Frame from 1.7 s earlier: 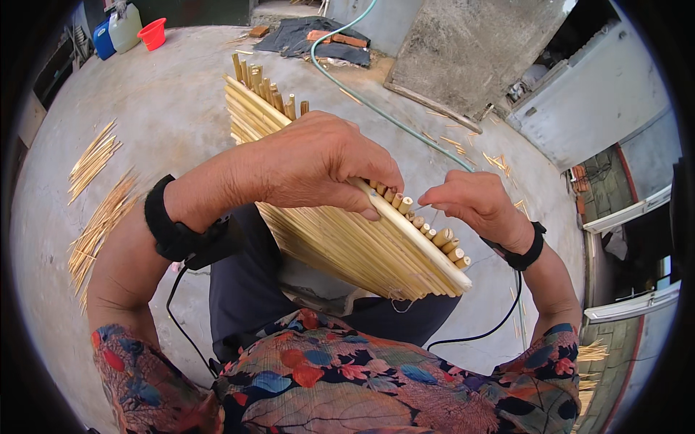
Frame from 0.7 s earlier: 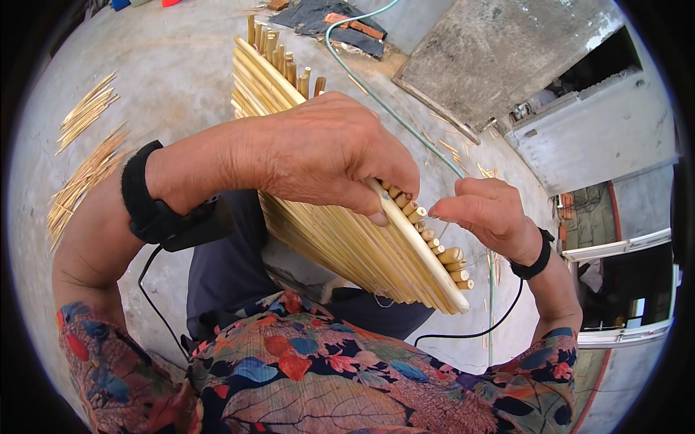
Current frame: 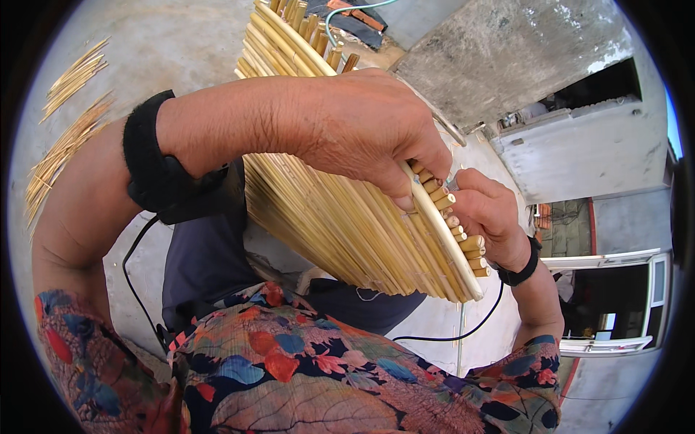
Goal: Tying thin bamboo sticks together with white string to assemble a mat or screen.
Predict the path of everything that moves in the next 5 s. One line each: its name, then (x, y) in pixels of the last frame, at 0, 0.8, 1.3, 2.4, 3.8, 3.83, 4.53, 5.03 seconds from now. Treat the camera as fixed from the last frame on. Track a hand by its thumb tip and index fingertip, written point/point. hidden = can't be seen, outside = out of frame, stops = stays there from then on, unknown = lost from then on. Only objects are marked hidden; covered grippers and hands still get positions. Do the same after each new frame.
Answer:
bamboo stick mat: (337, 206) (348, 216) (332, 216) (341, 212) (370, 200) (367, 200) (340, 208) (346, 210)
metal sewing needle: hidden hidden hidden hidden (362, 297) (360, 301) (345, 318) (353, 310)
white string: hidden hidden hidden hidden (387, 308) (385, 312) (366, 321) (380, 316)
left hand: (394, 196)/(419, 176) (373, 210)/(400, 192) (382, 211)/(407, 195) (368, 216)/(426, 196) (357, 307)/(351, 303) (355, 309)/(343, 308) (322, 328)/(322, 334) (336, 309)/(336, 315)
right hand: (440, 213)/(438, 202) (422, 223)/(415, 215) (437, 230)/(421, 221) (433, 222)/(426, 214) (415, 279)/(404, 268) (413, 279)/(400, 270) (409, 296)/(386, 288) (420, 285)/(395, 275)

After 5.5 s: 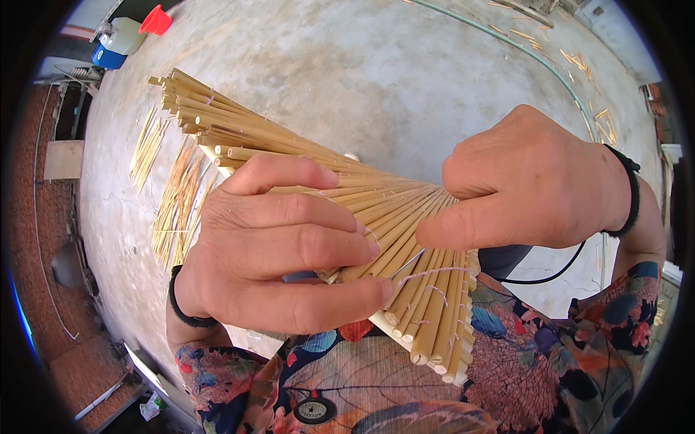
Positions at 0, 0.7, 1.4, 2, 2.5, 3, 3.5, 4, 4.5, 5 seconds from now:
bamboo stick mat: (364, 204) (354, 221) (364, 177) (356, 181) (366, 160) (359, 164) (361, 168) (363, 172) (362, 172) (365, 164)
left hand: (368, 284)/(364, 283) (413, 214)/(438, 184) (408, 149)/(456, 130) (410, 160)/(456, 141) (422, 136)/(465, 114) (421, 137)/(467, 113) (412, 146)/(457, 123) (411, 149)/(463, 123) (411, 151)/(466, 124) (412, 131)/(462, 103)
right hand: (475, 222)/(441, 227) (498, 158)/(469, 160) (500, 130)/(478, 125) (492, 146)/(480, 137) (495, 127)/(491, 109) (501, 131)/(494, 111) (488, 147)/(478, 129) (492, 141)/(476, 130) (483, 146)/(475, 132) (495, 125)/(483, 111)

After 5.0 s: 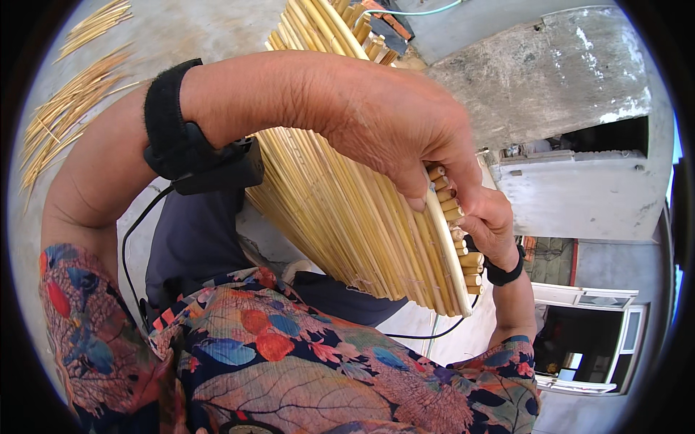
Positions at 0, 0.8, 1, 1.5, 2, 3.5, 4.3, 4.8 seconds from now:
bamboo stick mat: (342, 201) (341, 199) (341, 199) (344, 200) (350, 208) (366, 167) (388, 118) (394, 203)
white string: hidden hidden hidden hidden hidden hidden (416, 180) (357, 263)
right hand: (447, 223)/(445, 209) (448, 221)/(442, 206) (449, 221)/(443, 206) (444, 221)/(437, 195) (440, 211)/(426, 176) (445, 164)/(453, 165) (469, 280)/(461, 281) (416, 287)/(415, 279)

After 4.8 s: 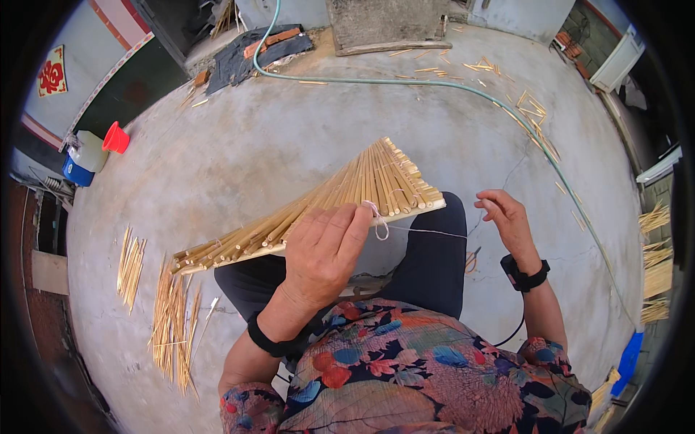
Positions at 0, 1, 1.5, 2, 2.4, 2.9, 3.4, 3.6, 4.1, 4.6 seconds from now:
bamboo stick mat: (337, 197) (355, 227) (369, 219) (387, 200) (400, 195) (377, 220) (375, 223) (373, 220) (364, 217) (357, 213)
white string: (418, 230) (436, 295) (446, 278) (443, 269) (458, 278) hidden hidden hidden hidden hidden
left hand: (351, 223)/(364, 201) (360, 284)/(382, 253) (371, 263)/(386, 238) (389, 232)/(407, 212) (402, 223)/(416, 205) (372, 277)/(387, 240) (362, 283)/(381, 248) (374, 284)/(385, 251) (357, 282)/(372, 252) (362, 279)/(371, 255)
right hand: (484, 201)/(479, 194) (469, 299)/(464, 307) (558, 277)/(532, 305) (449, 312)/(439, 338) (470, 330)/(451, 346) (494, 248)/(504, 247) (517, 244)/(529, 218) (463, 279)/(458, 254) (437, 273)/(424, 248) (403, 279)/(386, 250)

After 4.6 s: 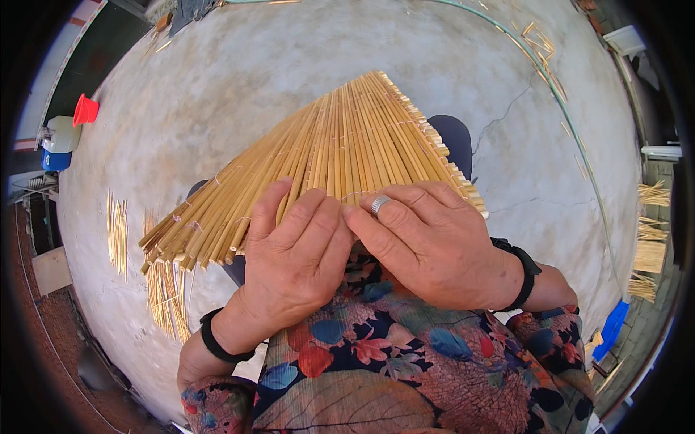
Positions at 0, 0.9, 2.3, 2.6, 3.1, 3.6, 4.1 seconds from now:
bamboo stick mat: (326, 163) (307, 175) (320, 178) (324, 173) (336, 168) (341, 167) (345, 166)
left hand: (335, 244)/(344, 216) (358, 268)/(363, 251) (351, 261)/(360, 235) (353, 252)/(361, 214) (346, 248)/(361, 210) (366, 248)/(385, 206) (365, 249)/(386, 206)
right hand: (384, 247)/(363, 214) (404, 249)/(380, 217) (399, 247)/(372, 202) (430, 233)/(411, 188) (448, 227)/(438, 196) (443, 232)/(432, 200) (443, 235)/(439, 200)

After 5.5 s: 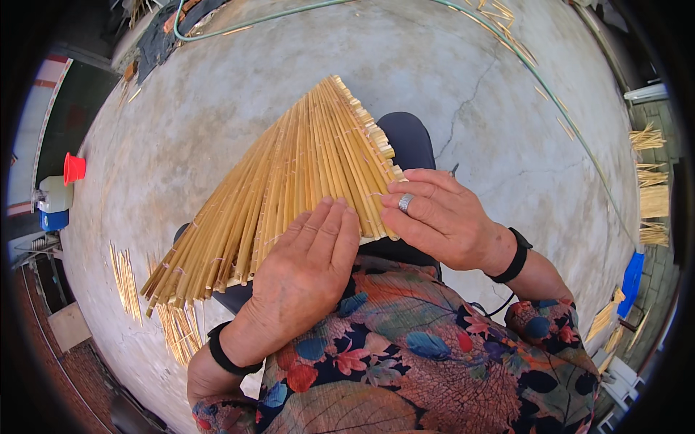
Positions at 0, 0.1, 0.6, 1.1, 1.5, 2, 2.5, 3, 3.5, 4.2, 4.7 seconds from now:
bamboo stick mat: (293, 182) (292, 182) (291, 184) (291, 181) (293, 182) (301, 180) (299, 183) (293, 183) (284, 188) (290, 188) (259, 166)
left hand: (337, 249)/(344, 210) (337, 251)/(344, 212) (336, 251)/(344, 209) (337, 250)/(346, 211) (336, 252)/(343, 211) (325, 251)/(331, 207) (322, 255)/(326, 218) (322, 256)/(322, 214) (298, 268)/(297, 226) (307, 250)/(316, 212) (248, 157)/(255, 101)
right hand: (405, 229)/(393, 210) (404, 229)/(393, 213) (403, 226)/(389, 201) (402, 229)/(390, 214) (406, 224)/(402, 177) (403, 230)/(395, 200) (408, 224)/(396, 209) (410, 226)/(402, 170) (399, 238)/(377, 207) (405, 220)/(400, 171) (369, 87)/(386, 13)

